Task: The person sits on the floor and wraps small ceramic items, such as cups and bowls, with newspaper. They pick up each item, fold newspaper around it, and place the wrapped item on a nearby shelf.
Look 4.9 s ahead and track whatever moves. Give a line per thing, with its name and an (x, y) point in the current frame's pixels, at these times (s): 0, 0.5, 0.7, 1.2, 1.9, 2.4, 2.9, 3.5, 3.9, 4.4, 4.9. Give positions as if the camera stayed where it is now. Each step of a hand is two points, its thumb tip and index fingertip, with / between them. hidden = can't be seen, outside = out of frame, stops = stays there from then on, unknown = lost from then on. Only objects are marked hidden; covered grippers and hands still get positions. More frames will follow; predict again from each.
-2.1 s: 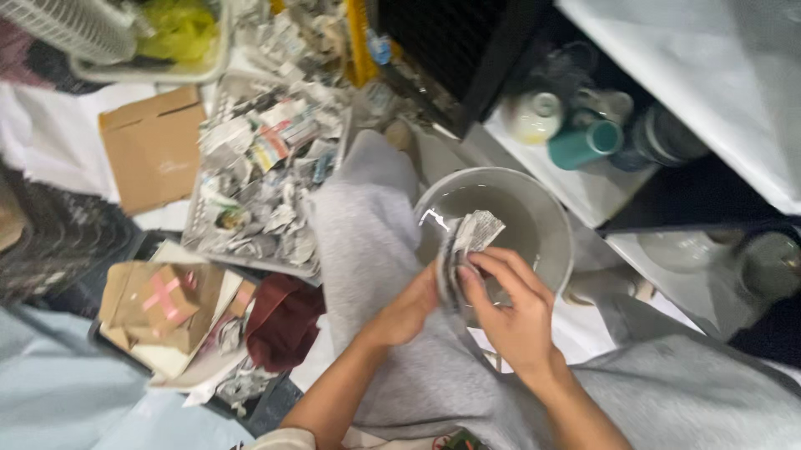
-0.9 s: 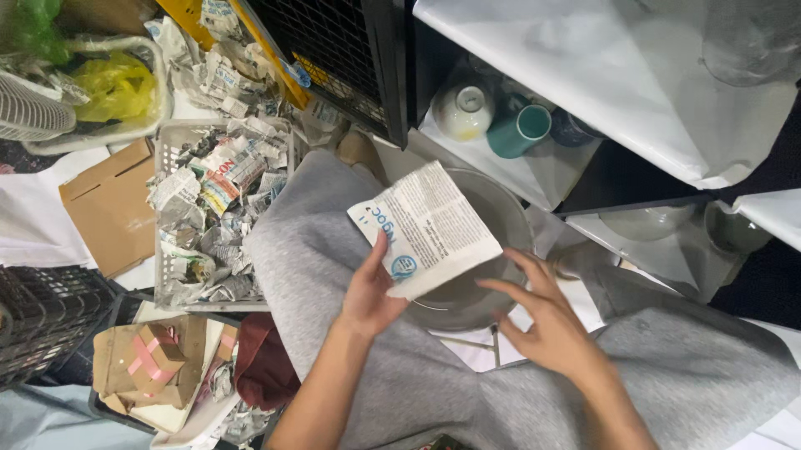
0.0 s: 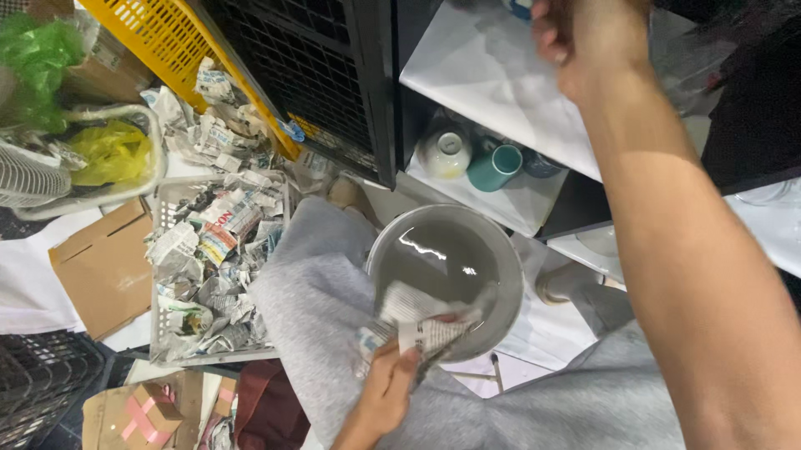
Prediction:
newspaper sheet with blue lettering: (423, 325) (415, 313) (424, 311) (442, 362) (373, 399) (351, 385) (376, 365) (377, 369) (379, 371) (385, 371) (371, 381)
small white ceramic dish: hidden hidden (544, 9) (457, 286) (419, 370) (374, 366) (368, 368) hidden hidden hidden hidden
left hand: (411, 349)/(437, 337) (422, 345)/(426, 328) (422, 333)/(425, 323) (438, 326)/(440, 309) (320, 370)/(332, 352) (282, 388)/(290, 369) (317, 446)/(333, 425) outside/(374, 439) (366, 435)/(372, 427) (368, 438)/(376, 429) (373, 438)/(374, 432)

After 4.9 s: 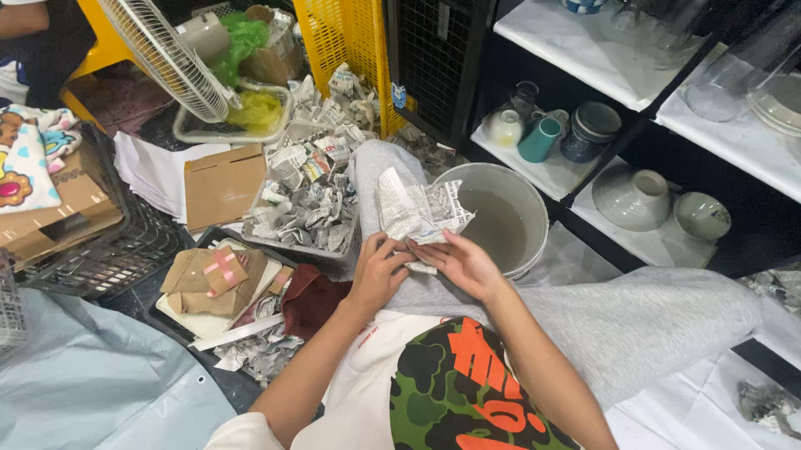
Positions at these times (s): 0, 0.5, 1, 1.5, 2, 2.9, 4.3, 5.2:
newspaper sheet with blue lettering: (421, 215) (412, 212) (409, 215) (412, 212) (412, 219) (409, 224) (398, 243) (406, 242)
left hand: (407, 271)/(411, 258) (411, 278)/(413, 252) (409, 270)/(407, 259) (415, 257)/(405, 253) (400, 243)/(364, 214) (393, 250)/(394, 219) (396, 242)/(399, 237) (401, 240)/(387, 228)
right hand: (449, 230)/(421, 239) (416, 225)/(408, 237) (438, 230)/(431, 240) (418, 241)/(418, 244) (420, 242)/(419, 238) (418, 236)/(413, 235) (430, 235)/(415, 230) (416, 241)/(411, 239)

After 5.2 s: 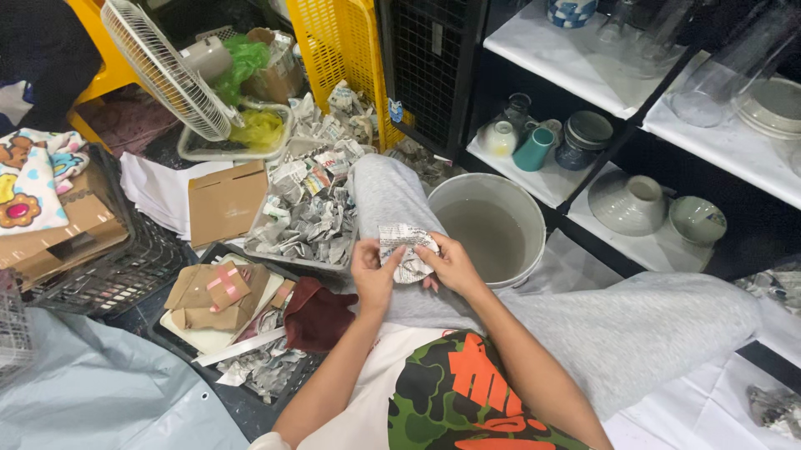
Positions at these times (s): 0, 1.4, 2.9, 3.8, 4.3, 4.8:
newspaper sheet with blue lettering: (408, 251) (432, 265) (552, 242) (742, 292) outside hidden
left hand: (403, 250)/(389, 238) (424, 234)/(411, 253) (533, 199)/(547, 217) (746, 265)/(737, 263) (767, 289)/(769, 286) (772, 291)/(774, 288)
right hand: (417, 250)/(412, 248) (431, 244)/(418, 252) (590, 231)/(570, 242) (761, 317)/(745, 301) outside outside

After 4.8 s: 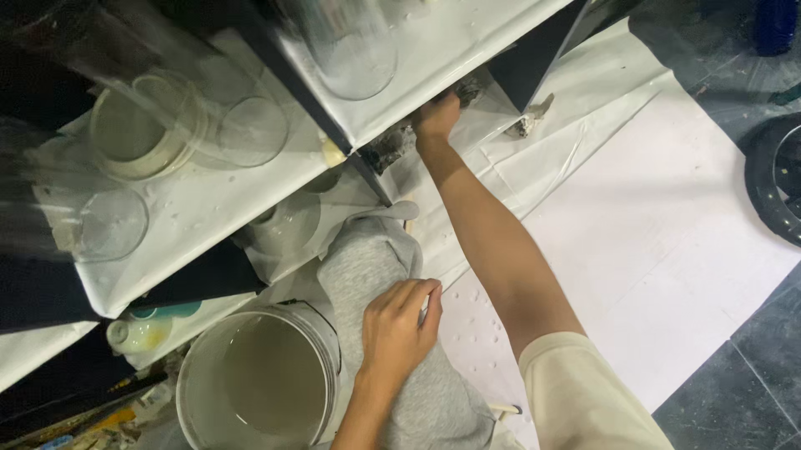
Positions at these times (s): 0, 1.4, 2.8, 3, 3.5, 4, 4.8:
left hand: (437, 292)/(434, 288) outside outside outside outside outside outside
right hand: (421, 91)/(431, 83) outside outside outside outside outside outside

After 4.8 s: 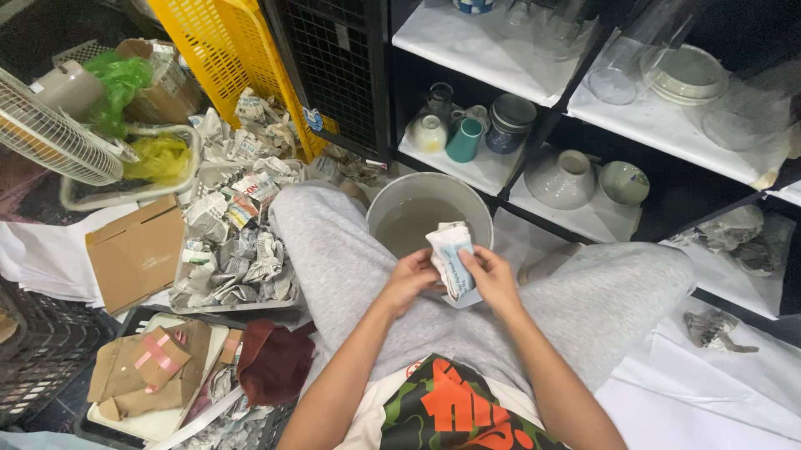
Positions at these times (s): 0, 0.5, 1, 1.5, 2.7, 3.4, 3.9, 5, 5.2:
newspaper sheet with red headline and photo: (452, 257) (435, 260) (458, 245) (462, 243) (440, 245) (372, 237) (345, 266) (355, 265) (350, 272)
left hand: (441, 269)/(446, 251) (435, 260)/(429, 247) (436, 254)/(431, 238) (441, 259)/(435, 243) (405, 238)/(428, 236) (312, 246)/(323, 232) (300, 294)/(236, 282) (373, 309)/(384, 286) (375, 315)/(384, 294)
right hand: (465, 253)/(457, 251) (461, 270)/(454, 255) (483, 251)/(481, 244) (485, 252)/(497, 228) (479, 260)/(476, 251) (449, 286)/(443, 275) (413, 284)/(406, 277) (475, 60)/(486, 27) (464, 34)/outside

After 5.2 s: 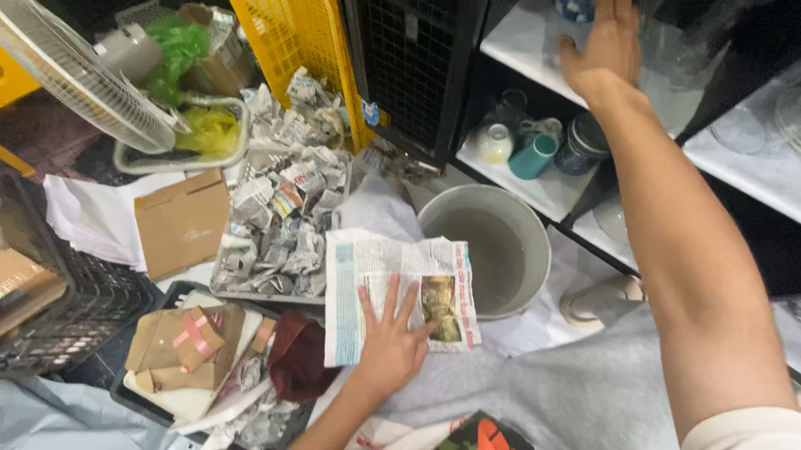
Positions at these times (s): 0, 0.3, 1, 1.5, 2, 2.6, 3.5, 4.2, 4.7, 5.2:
newspaper sheet with red headline and photo: (400, 294) (393, 298) (401, 292) (385, 285) (384, 288) (413, 279) (414, 304) (407, 304) (408, 325) (408, 326)
blue and white checkered ceramic pot: (574, 9) (566, 5) (582, 41) (412, 288) (405, 297) (400, 302) (397, 316) (406, 319) (409, 317) (420, 329)
left hand: (423, 344)/(434, 322) (417, 344)/(430, 322) (406, 323)/(414, 305) (400, 327)/(336, 290) (352, 342)/(355, 333) (389, 350)/(388, 331) (404, 346)/(391, 341) (411, 351)/(401, 341) (414, 360)/(405, 345) (416, 367)/(416, 352)
right hand: (563, 42)/outside (551, 33)/outside (559, 64)/(615, 23) (415, 301)/(415, 260) (405, 307)/(404, 272) (397, 303)/(396, 284) (437, 291)/(450, 268) (431, 279)/(429, 279) (429, 292)/(426, 297) (408, 299)/(392, 280)

